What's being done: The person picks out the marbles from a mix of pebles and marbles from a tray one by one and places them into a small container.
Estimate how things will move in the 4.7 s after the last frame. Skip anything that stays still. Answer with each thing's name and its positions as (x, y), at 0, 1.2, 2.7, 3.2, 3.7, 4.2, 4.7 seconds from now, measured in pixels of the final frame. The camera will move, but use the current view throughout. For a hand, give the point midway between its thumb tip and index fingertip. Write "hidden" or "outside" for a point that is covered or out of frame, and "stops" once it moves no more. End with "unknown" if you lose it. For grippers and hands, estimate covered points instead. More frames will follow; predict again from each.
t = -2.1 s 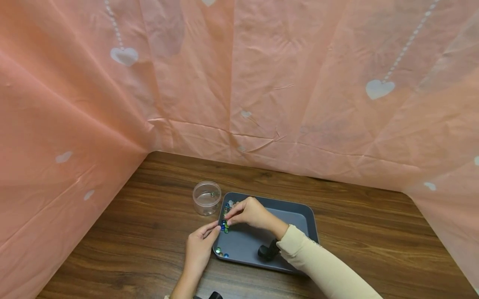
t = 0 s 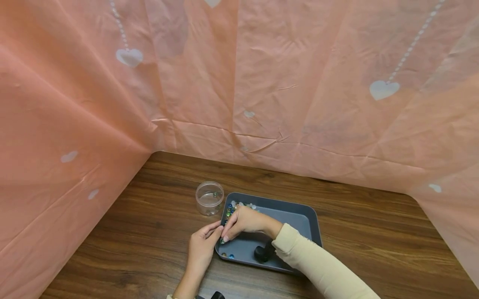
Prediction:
green glass marble: (222, 242) hidden (211, 193) stops
right hand: (227, 239) (218, 194) (233, 210) (236, 234) (236, 246) (235, 255) (235, 255)

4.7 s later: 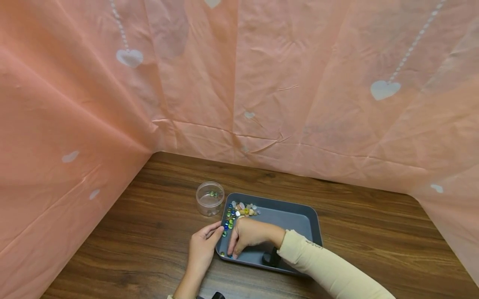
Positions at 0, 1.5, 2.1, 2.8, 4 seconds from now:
light blue glass marble: (231, 256) (213, 189) hidden hidden (208, 194)
right hand: (236, 256) (217, 187) (211, 193) (222, 198) (231, 235)

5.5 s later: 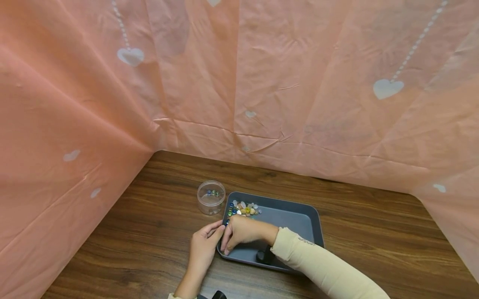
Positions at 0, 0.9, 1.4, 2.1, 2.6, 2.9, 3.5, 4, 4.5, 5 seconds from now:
amber glass marble: (223, 252) (227, 210) (225, 193) (211, 190) hidden hidden hidden hidden hidden hidden
right hand: (228, 251) (232, 210) (231, 192) (215, 190) (210, 196) (217, 192) (240, 201) (239, 215) (237, 223) (235, 225)

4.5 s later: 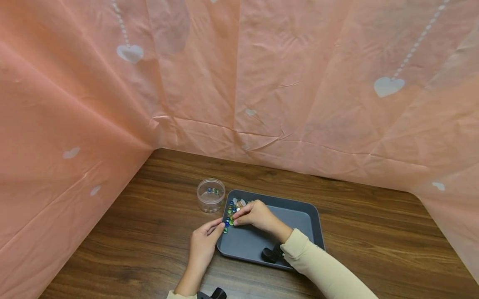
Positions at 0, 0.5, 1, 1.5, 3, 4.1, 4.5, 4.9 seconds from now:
yellow-green glass marble: (231, 223) (231, 223) (231, 222) (235, 210) (210, 191) (219, 194) stops
right hand: (237, 221) (235, 223) (234, 223) (242, 209) (213, 191) (235, 208) (233, 220) (229, 226)

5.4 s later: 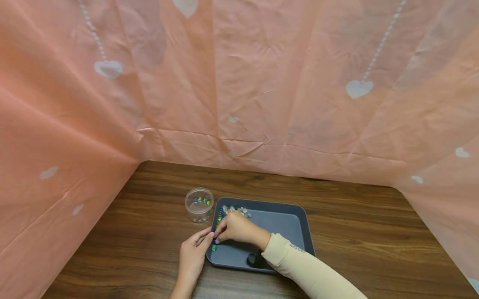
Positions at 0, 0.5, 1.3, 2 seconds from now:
dark blue glass marble: (216, 240) (216, 229) (224, 209) (240, 202)
right hand: (219, 240) (222, 226) (230, 208) (246, 202)

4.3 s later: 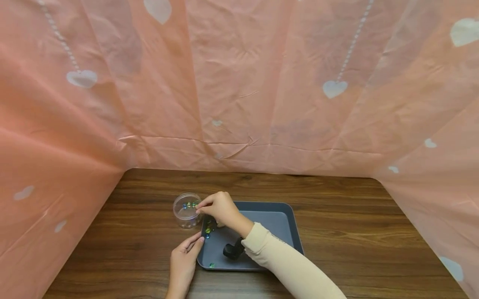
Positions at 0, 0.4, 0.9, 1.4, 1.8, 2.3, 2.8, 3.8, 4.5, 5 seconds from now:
green glass marble: (212, 265) (212, 265) (212, 265) (212, 265) (210, 264) (211, 264) (213, 233) (200, 198) (188, 203) hidden
right hand: (200, 210) (217, 235) (219, 254) (215, 261) (213, 265) (214, 263) (218, 231) (204, 198) (192, 202) (212, 202)

